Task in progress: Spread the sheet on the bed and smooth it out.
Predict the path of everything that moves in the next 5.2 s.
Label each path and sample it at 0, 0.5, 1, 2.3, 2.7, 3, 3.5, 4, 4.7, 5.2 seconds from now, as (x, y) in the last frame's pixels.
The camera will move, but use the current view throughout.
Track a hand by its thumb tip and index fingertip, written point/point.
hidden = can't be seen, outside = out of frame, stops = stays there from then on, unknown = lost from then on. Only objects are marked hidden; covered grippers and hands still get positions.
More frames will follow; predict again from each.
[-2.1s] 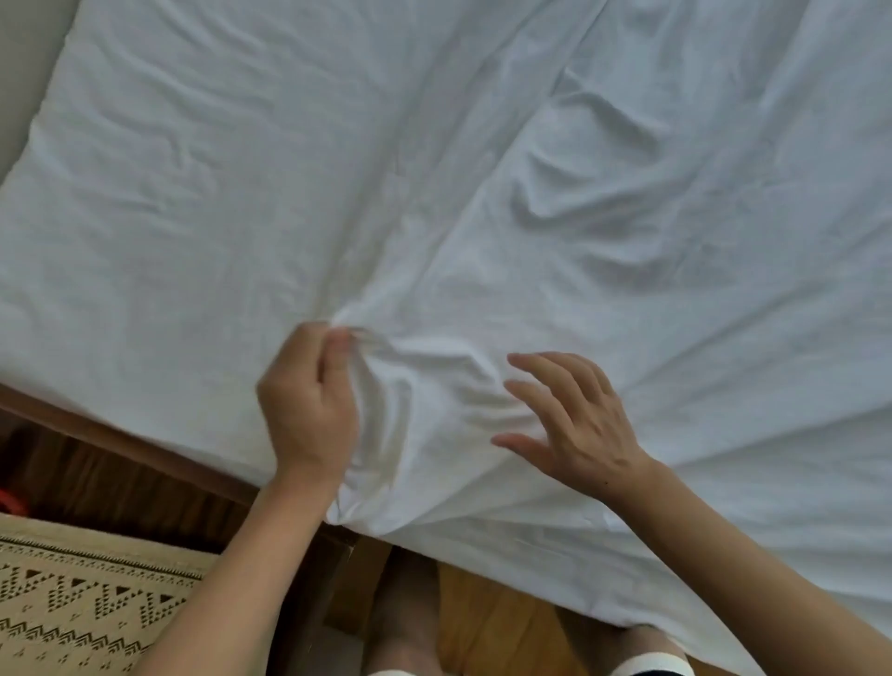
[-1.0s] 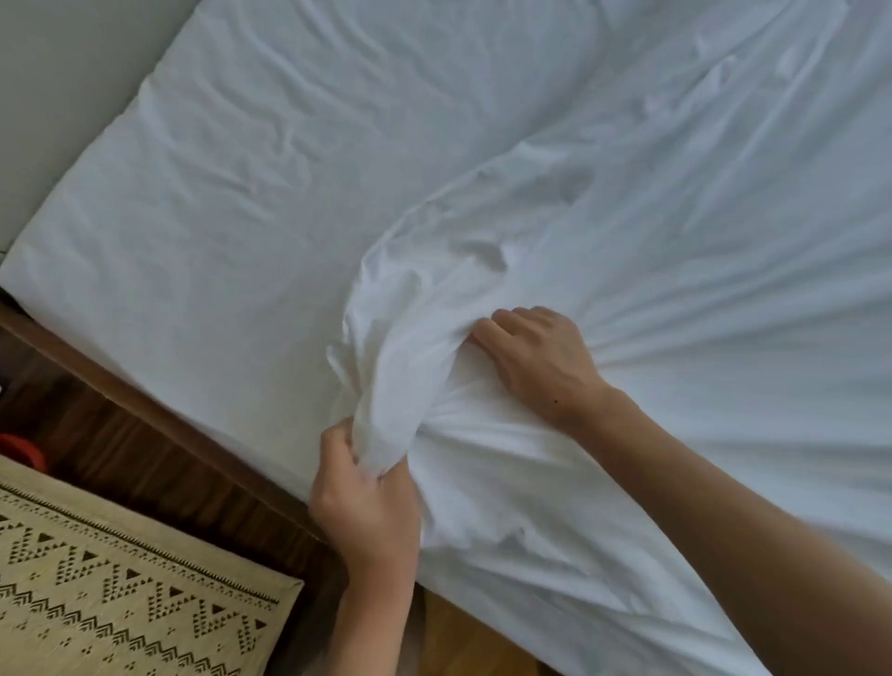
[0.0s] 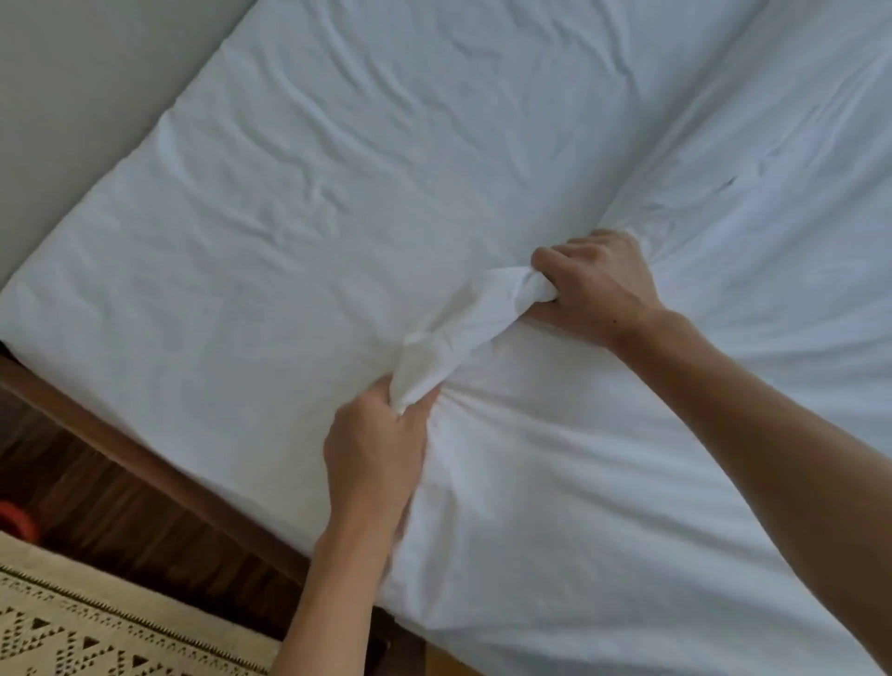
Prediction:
white bed sheet: (683, 390) (607, 320) (704, 390) outside outside outside outside outside outside outside
left hand: (434, 368)/(425, 403) (264, 320)/(221, 301) (643, 475)/(639, 423) outside outside outside outside outside outside outside
right hand: (515, 276)/(559, 280) (343, 272)/(356, 212) (702, 506)/(719, 473) outside outside outside outside outside outside outside

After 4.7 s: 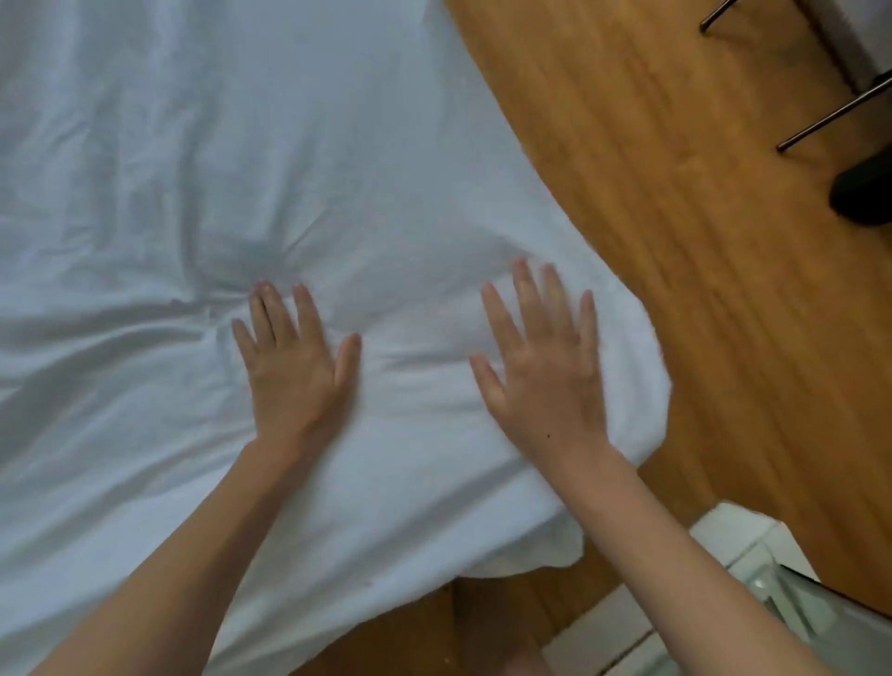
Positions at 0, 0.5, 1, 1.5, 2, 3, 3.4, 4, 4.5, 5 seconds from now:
white bed sheet: (265, 293) (351, 277) (343, 297) (370, 309) (419, 282) (305, 287) (338, 278) (276, 290) (265, 298) (336, 296)
left hand: (349, 333)/(295, 295) (543, 339)/(488, 298) (546, 374)/(504, 340) (528, 374)/(493, 346) (535, 394)/(517, 329) (442, 445)/(426, 442) (365, 439)/(375, 452) (222, 420)/(200, 436) (448, 457)/(457, 381) (607, 425)/(613, 359)
right hand: (481, 348)/(501, 280) (564, 405)/(571, 390) (581, 389)/(627, 367) (640, 424)/(621, 445) (774, 471)/(775, 536) (592, 342)/(615, 342) (685, 314)/(693, 346) (568, 466)/(570, 454) (449, 476)/(512, 511) (643, 414)/(722, 354)

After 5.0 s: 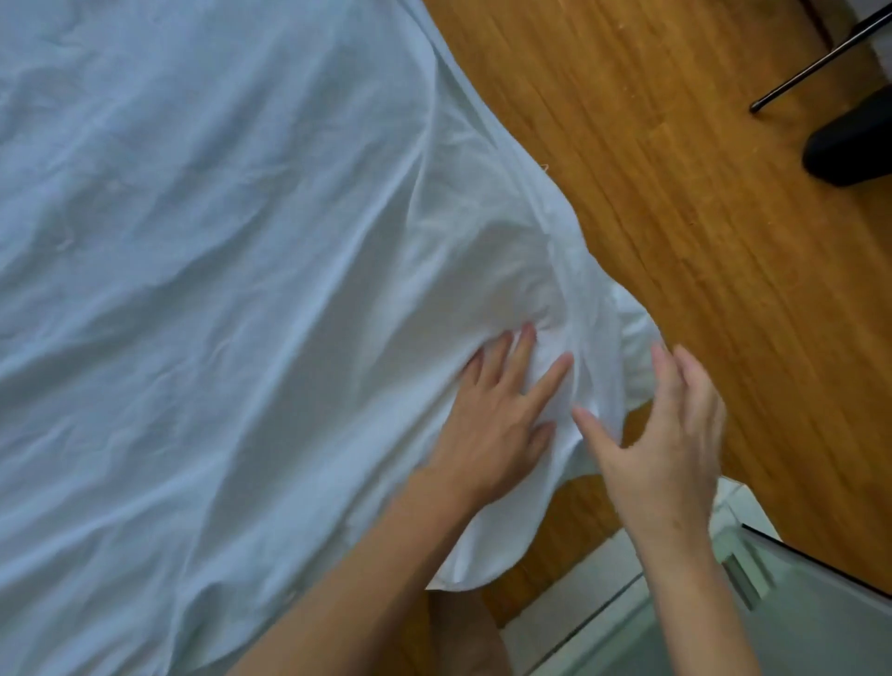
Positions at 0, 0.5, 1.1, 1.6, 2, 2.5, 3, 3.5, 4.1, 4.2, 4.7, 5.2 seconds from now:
white bed sheet: (265, 307) (280, 292) (269, 329) (322, 322) (363, 289) (288, 309) (189, 358) outside outside outside outside outside
left hand: (546, 419)/(553, 353) (455, 378)/(464, 349) (494, 485)/(478, 427) (441, 424)/(461, 413) (562, 440)/(469, 456) (502, 477)/(492, 424) (69, 483)/(13, 461) outside outside outside outside outside
right hand: (574, 410)/(650, 348) (626, 303)/(621, 345) (613, 391)/(629, 386) (647, 424)/(625, 417) (762, 346)/(717, 382) (642, 358)/(668, 330) (495, 310)/(532, 275) outside outside outside outside outside

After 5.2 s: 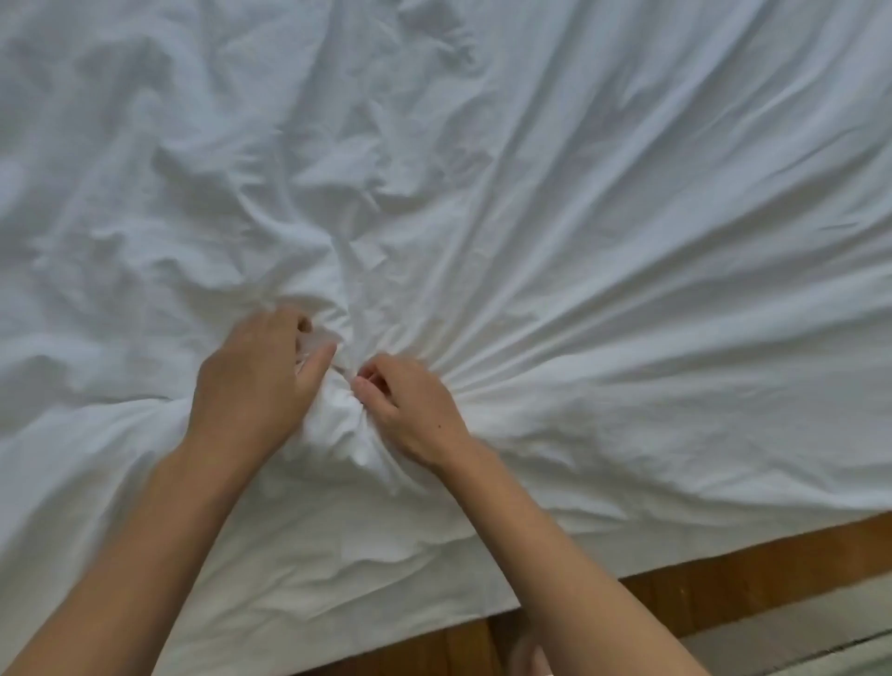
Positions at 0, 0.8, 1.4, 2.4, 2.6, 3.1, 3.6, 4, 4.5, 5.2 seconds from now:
white bed sheet: (446, 293) (419, 328) (351, 366) (370, 344) (378, 346) (218, 374) (46, 389) outside outside outside
left hand: (325, 334)/(306, 330) (296, 504)/(274, 456) (293, 617)/(282, 621) (315, 464)/(315, 455) (390, 359)/(386, 311) (158, 367)/(136, 319) outside outside outside outside
right hand: (361, 374)/(364, 381) (411, 436)/(418, 419) (404, 565)/(458, 568) (313, 501)/(320, 467) (542, 305)/(574, 275) (181, 411)/(203, 352) outside outside outside outside

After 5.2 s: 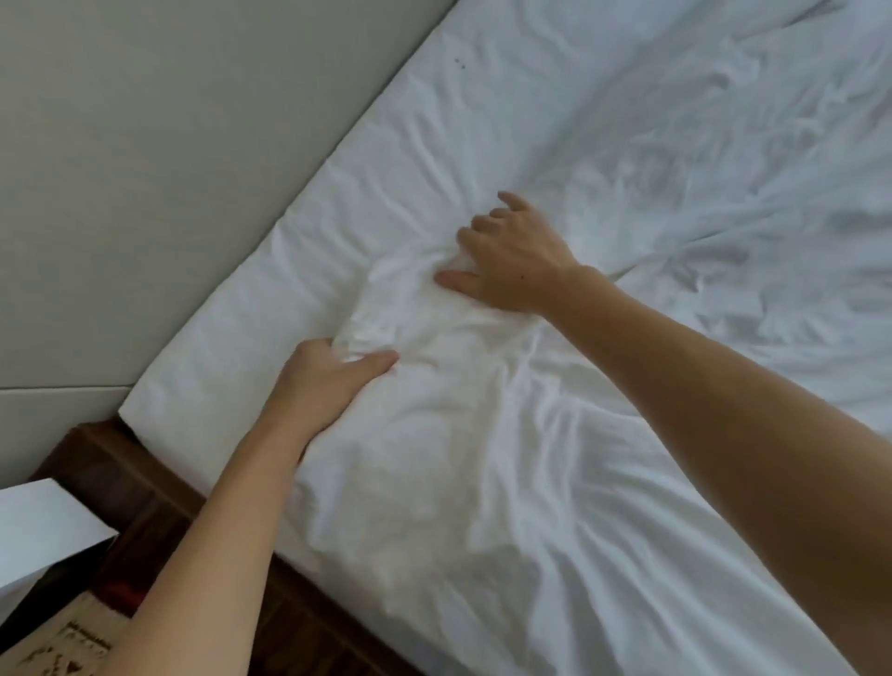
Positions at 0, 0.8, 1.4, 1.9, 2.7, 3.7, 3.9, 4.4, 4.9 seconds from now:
white bed sheet: (627, 376) (611, 397) (643, 409) (759, 302) stops
left hand: (400, 349)/(375, 362) (480, 336)/(473, 272) (381, 438)/(335, 391) (794, 574)/(799, 503) outside unknown
right hand: (439, 267)/(472, 247) (693, 296)/(751, 247) (398, 485)/(416, 422) outside outside unknown

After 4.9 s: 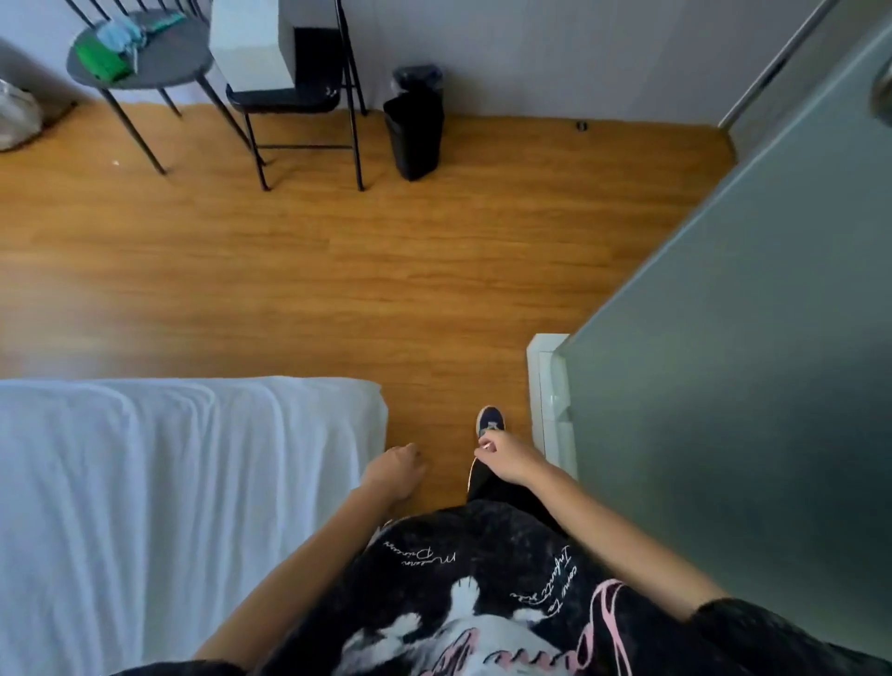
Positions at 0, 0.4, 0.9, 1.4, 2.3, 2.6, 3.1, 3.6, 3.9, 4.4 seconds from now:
left hand: (419, 459)/(411, 457) (409, 330)/(404, 337) (258, 232)/(260, 244) (104, 198)/(114, 211) outside outside outside outside outside outside
right hand: (471, 448)/(477, 446) (456, 295)/(459, 301) (280, 200)/(290, 209) (124, 162)/(138, 172) outside outside outside outside outside outside

